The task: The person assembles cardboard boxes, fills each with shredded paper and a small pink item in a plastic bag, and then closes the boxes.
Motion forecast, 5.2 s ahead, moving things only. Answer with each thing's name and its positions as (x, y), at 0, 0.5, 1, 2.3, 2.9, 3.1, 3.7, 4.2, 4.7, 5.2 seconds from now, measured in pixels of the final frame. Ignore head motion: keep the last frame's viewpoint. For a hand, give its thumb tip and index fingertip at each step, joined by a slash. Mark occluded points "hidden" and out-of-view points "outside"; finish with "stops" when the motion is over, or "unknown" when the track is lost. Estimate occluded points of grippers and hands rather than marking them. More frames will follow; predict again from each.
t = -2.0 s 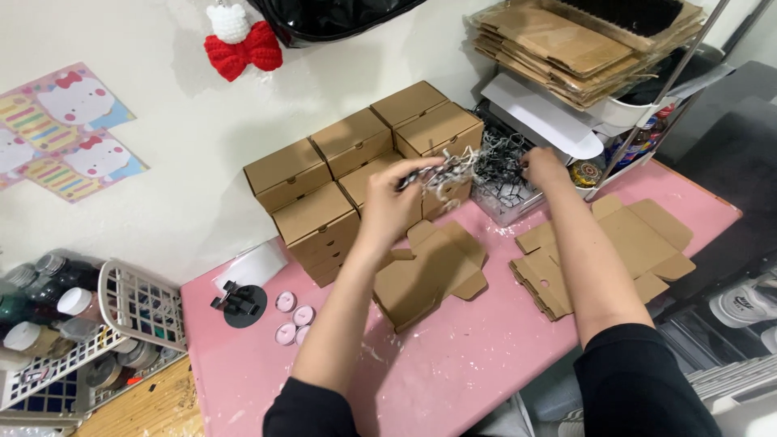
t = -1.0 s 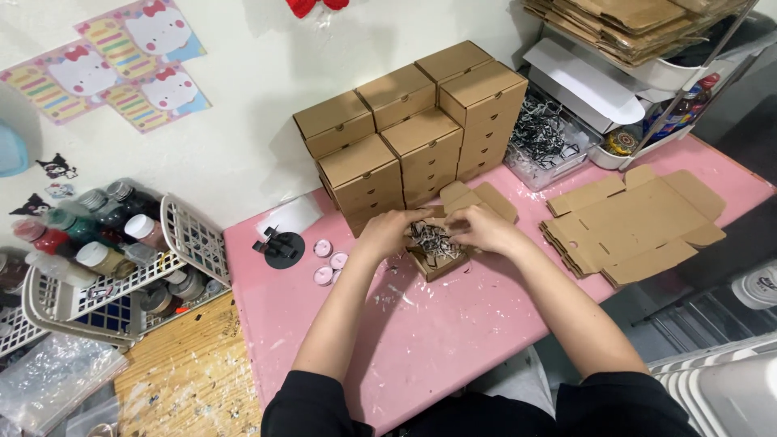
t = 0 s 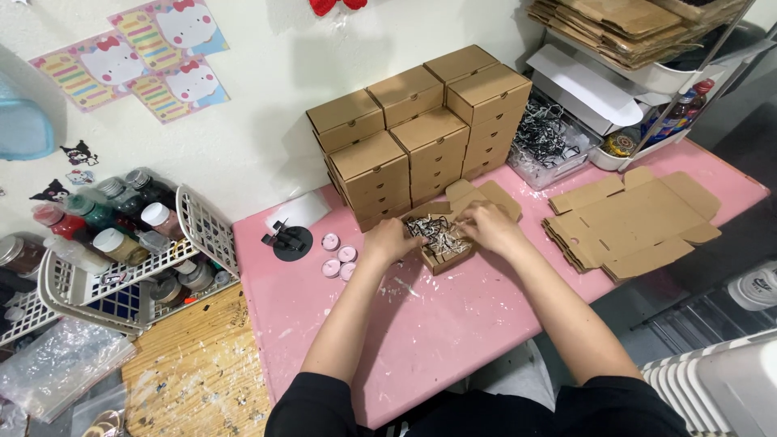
brown cardboard mailer box: (452, 237) (452, 237) (456, 239) (450, 248) (437, 250) stops
clump of black and white shredded paper: (437, 234) (446, 237) (441, 245) (450, 258) (457, 260) stops
small clear plastic bag: hidden hidden hidden (339, 204) (422, 237) (437, 242) (433, 250) (444, 281) (424, 257) (374, 208)
left hand: (426, 245)/(405, 245) (426, 234)/(424, 243) (389, 231)/(402, 229) (328, 204)/(326, 204) (413, 254)/(403, 193) (437, 254)/(441, 230) (435, 239)/(431, 238) (443, 256)/(447, 240) (410, 250)/(411, 244) (365, 216)/(367, 203)
right hand: (457, 227)/(455, 219) (466, 232)/(455, 234) (470, 275)/(461, 266) (461, 259)/(460, 239) (447, 240)/(450, 221) (449, 240)/(462, 215) (452, 245)/(455, 230) (457, 262)/(457, 259) (443, 244)/(437, 225) (353, 289)/(362, 265)

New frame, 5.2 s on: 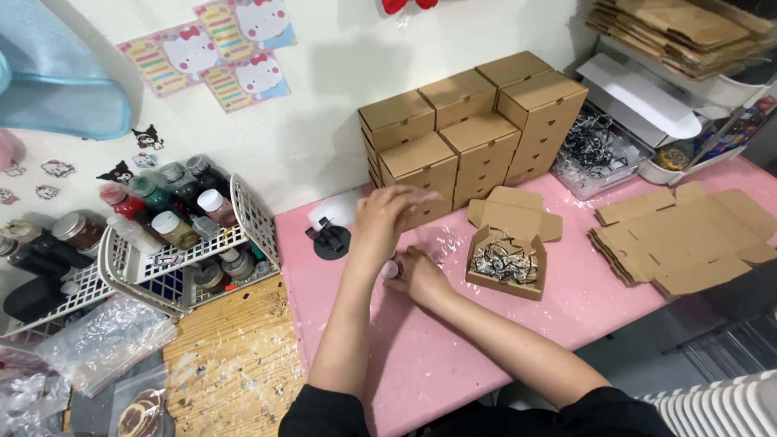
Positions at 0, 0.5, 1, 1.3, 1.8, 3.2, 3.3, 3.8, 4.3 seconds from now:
brown cardboard mailer box: (509, 251) (509, 251) (509, 251) (509, 251) (509, 251) (515, 248) (516, 248) (528, 253) (513, 242)
small clear plastic bag: (421, 204) (424, 205) (427, 243) (444, 248) (454, 259) (512, 256) (514, 256) (519, 252) (519, 252)
small round pink item: (391, 269) (387, 264) (443, 228) (445, 221) (455, 252) (511, 257) (512, 257) (518, 253) (518, 253)
left hand: (411, 211)/(414, 198) (410, 209)/(411, 201) (417, 229)/(418, 221) (434, 246)/(436, 238) (443, 244)/(447, 236) (493, 277)/(464, 225) (492, 289)/(470, 226) (502, 286)/(471, 223) (494, 272)/(466, 219)
right hand: (388, 283)/(397, 261) (380, 275)/(393, 253) (445, 252)/(438, 211) (467, 227)/(434, 206) (468, 227)/(450, 206) (534, 256)/(540, 252) (537, 257)/(540, 250) (558, 248)/(565, 241) (519, 262)/(534, 230)

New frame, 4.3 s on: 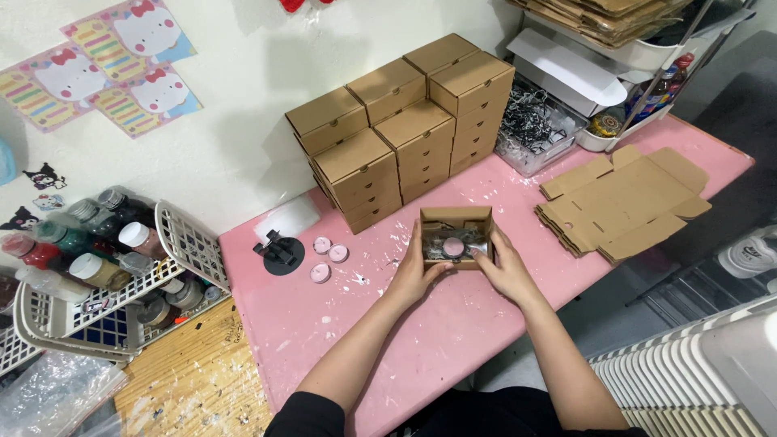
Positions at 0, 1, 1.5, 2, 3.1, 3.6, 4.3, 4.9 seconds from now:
brown cardboard mailer box: (456, 239) (458, 240) (466, 228) (467, 192) (408, 115) stops
brown cardboard mailer box: (623, 202) (623, 202) (623, 202) (623, 202) (623, 202) (619, 199) (599, 188) (446, 211)
left hand: (452, 267)/(417, 217) (444, 252)/(429, 228) (434, 241)/(410, 216) (453, 236)/(414, 173) (435, 134)/(403, 109) (529, 231)/(530, 218) (556, 238)/(560, 227) (433, 272)/(413, 203)
right hand: (475, 253)/(485, 218) (481, 248)/(475, 235) (496, 236)/(504, 218) (494, 185)/(488, 179) (523, 80)/(542, 51) (555, 219)/(557, 211) (596, 201)/(599, 203) (470, 308)/(452, 297)

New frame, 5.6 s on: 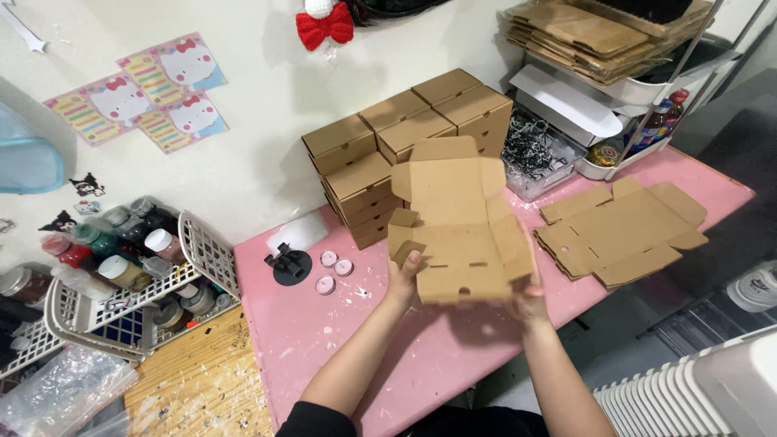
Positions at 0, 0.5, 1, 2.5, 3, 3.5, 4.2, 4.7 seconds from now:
brown cardboard mailer box: (459, 225) (484, 239) (492, 262) (477, 261) (477, 268) stops
clump of black and white shredded paper: hidden hidden hidden hidden hidden (540, 132) (544, 130) (480, 197)
left hand: (417, 256)/(413, 226) (450, 270)/(430, 227) (441, 336)/(450, 225) (458, 287)/(439, 248) (486, 228)/(476, 208) (531, 183)/(520, 149) (526, 146)/(527, 127) (457, 221)/(471, 202)
right hand: (537, 290)/(514, 222) (544, 284)/(546, 245) (527, 289)/(544, 232) (488, 297)/(502, 267) (538, 161)/(552, 134) (550, 148)/(547, 135) (528, 167)/(530, 156) (530, 164)/(529, 140)

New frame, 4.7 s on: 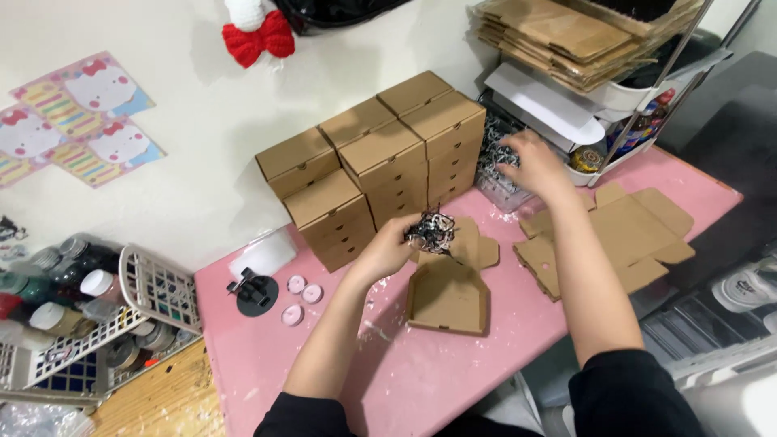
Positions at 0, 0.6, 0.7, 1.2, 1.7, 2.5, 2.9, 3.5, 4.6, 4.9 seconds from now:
brown cardboard mailer box: (449, 283) (449, 283) (449, 283) (439, 284) (441, 277) (424, 290) (424, 302) stops
clump of black and white shredded paper: (431, 232) (441, 306) (439, 311) (422, 311) (418, 306) (394, 324) (411, 338) stops
small clear plastic bag: hidden hidden hidden hidden hidden (271, 260) (332, 318) (353, 330) (351, 312) (343, 308)
left hand: (420, 242)/(433, 221) (414, 311)/(431, 279) (424, 318)/(437, 280) (339, 279)/(337, 271) (282, 255)/(282, 256) (240, 255)/(242, 248) (326, 307)/(326, 302) (345, 323)/(337, 310) (314, 293)/(322, 285) (306, 284)/(310, 279)
right hand: (499, 172)/(497, 145) (470, 296)/(461, 278) (458, 300)/(452, 276) (438, 348)/(437, 327) (418, 339)/(419, 305) (391, 309)/(395, 283) (350, 332)/(339, 301) (366, 314)/(365, 304) (387, 315)/(383, 313) (380, 312)/(368, 307)

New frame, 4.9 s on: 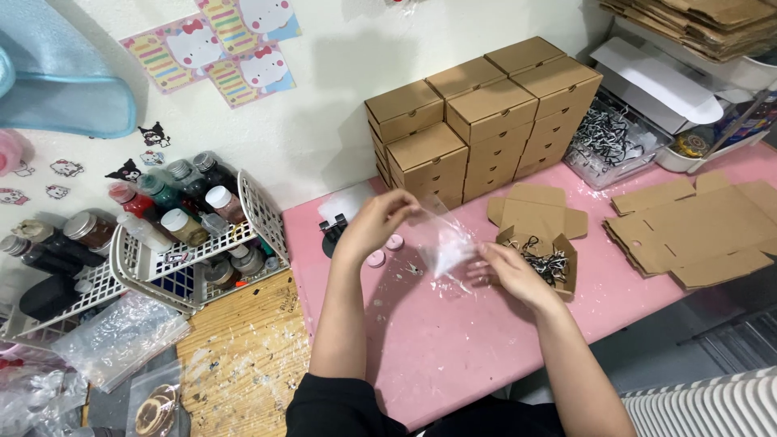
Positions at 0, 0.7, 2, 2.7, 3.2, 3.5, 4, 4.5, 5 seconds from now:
small clear plastic bag: (444, 246) (401, 214) (474, 244) (546, 246) (535, 257) (540, 261) (541, 244) stops
small round pink item: (395, 242) (414, 265) (473, 228) (536, 244) (526, 255) (533, 259) (534, 243) stops
left hand: (420, 214)/(422, 212) (399, 217)/(396, 210) (452, 212)/(451, 199) (492, 240)/(493, 236) (502, 256)/(483, 234) (508, 294)/(494, 230) (517, 293)/(487, 223) (509, 272)/(484, 216) (510, 269)/(480, 220)
right hand: (476, 257)/(461, 253) (418, 283)/(417, 254) (499, 257)/(492, 254) (572, 245)/(572, 243) (552, 259)/(571, 241) (564, 254)/(564, 249) (575, 244)/(585, 231) (547, 245)/(556, 221) (555, 247)/(557, 227)

